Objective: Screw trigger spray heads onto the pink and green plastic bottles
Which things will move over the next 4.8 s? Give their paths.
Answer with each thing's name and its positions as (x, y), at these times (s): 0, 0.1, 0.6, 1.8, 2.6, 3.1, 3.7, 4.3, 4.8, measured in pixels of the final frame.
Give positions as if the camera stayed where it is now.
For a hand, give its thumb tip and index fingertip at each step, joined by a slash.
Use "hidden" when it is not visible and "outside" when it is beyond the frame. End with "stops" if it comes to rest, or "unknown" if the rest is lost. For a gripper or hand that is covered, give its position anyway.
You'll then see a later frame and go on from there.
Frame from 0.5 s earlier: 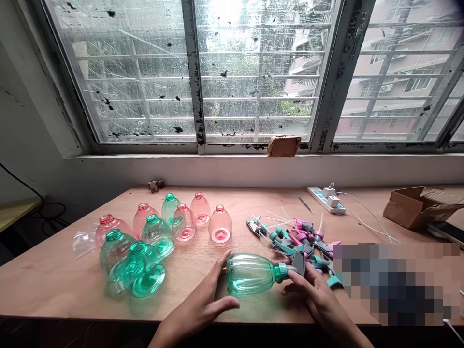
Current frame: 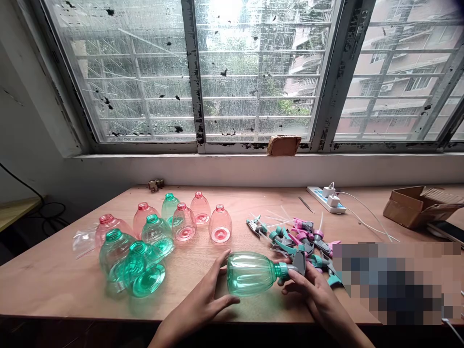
left hand: (236, 301)/(232, 251) (236, 301)/(232, 250) (234, 288)/(232, 252) (230, 275)/(231, 252) (233, 286)/(231, 254) (235, 290)/(231, 250) (236, 302)/(232, 252) (236, 308)/(233, 256) (235, 312)/(232, 253)

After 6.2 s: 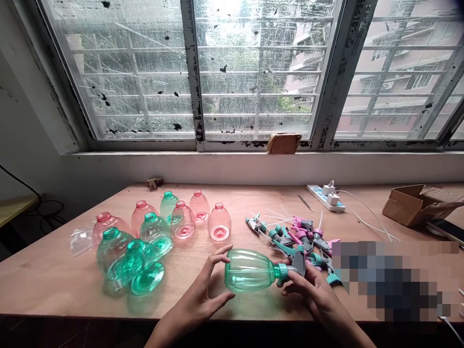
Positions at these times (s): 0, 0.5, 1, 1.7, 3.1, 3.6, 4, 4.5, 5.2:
left hand: (235, 296)/(231, 264) (233, 291)/(228, 249) (232, 286)/(230, 252) (225, 270)/(230, 251) (228, 279)/(233, 257) (236, 306)/(232, 253) (231, 285)/(233, 261) (235, 300)/(231, 250) (231, 302)/(231, 250)

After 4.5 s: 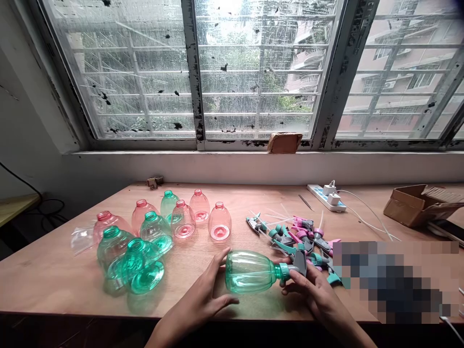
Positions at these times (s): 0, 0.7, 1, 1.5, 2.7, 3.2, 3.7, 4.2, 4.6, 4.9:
left hand: (235, 300)/(232, 249) (231, 301)/(231, 250) (232, 285)/(234, 256) (231, 296)/(230, 248) (231, 284)/(233, 253) (231, 280)/(233, 252) (232, 285)/(231, 250) (232, 286)/(229, 248) (233, 296)/(230, 249) (230, 281)/(231, 251)

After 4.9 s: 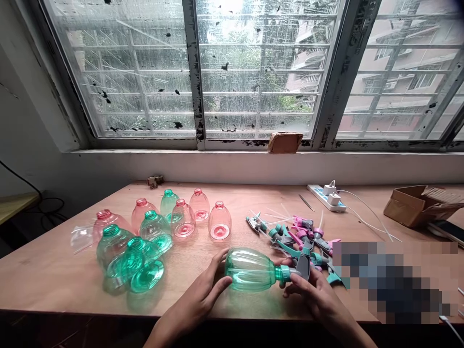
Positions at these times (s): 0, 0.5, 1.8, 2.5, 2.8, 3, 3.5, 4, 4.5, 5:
left hand: (230, 280)/(231, 250) (231, 282)/(234, 255) (235, 303)/(231, 248) (234, 294)/(231, 250) (235, 305)/(233, 251) (234, 290)/(233, 252) (235, 297)/(226, 245) (236, 294)/(234, 253) (232, 285)/(232, 252) (234, 288)/(233, 254)

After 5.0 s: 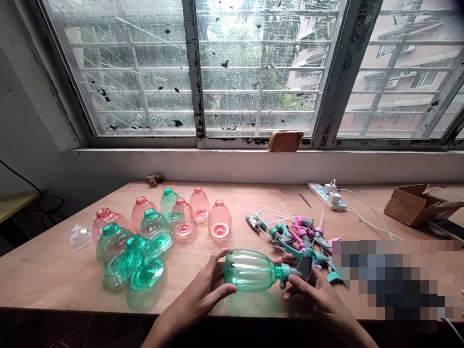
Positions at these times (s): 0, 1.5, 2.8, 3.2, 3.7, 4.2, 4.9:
left hand: (233, 286)/(232, 253) (233, 287)/(232, 247) (229, 279)/(232, 257) (232, 294)/(233, 252) (232, 292)/(232, 253) (232, 308)/(232, 251) (234, 292)/(234, 255)

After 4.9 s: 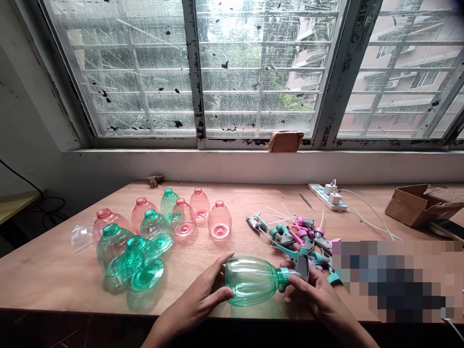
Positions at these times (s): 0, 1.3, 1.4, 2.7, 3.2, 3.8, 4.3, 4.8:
left hand: (234, 293)/(235, 255) (235, 303)/(234, 254) (237, 310)/(233, 252) (235, 298)/(231, 253) (236, 309)/(235, 255) (238, 315)/(233, 255) (239, 312)/(239, 262) (244, 310)/(237, 254)
right hand: (289, 276)/(283, 268) (289, 276)/(282, 267) (288, 276)/(282, 267) (288, 277)/(286, 269) (288, 275)/(281, 266) (301, 263)/(279, 272) (301, 258)/(281, 266) (305, 259)/(285, 263)

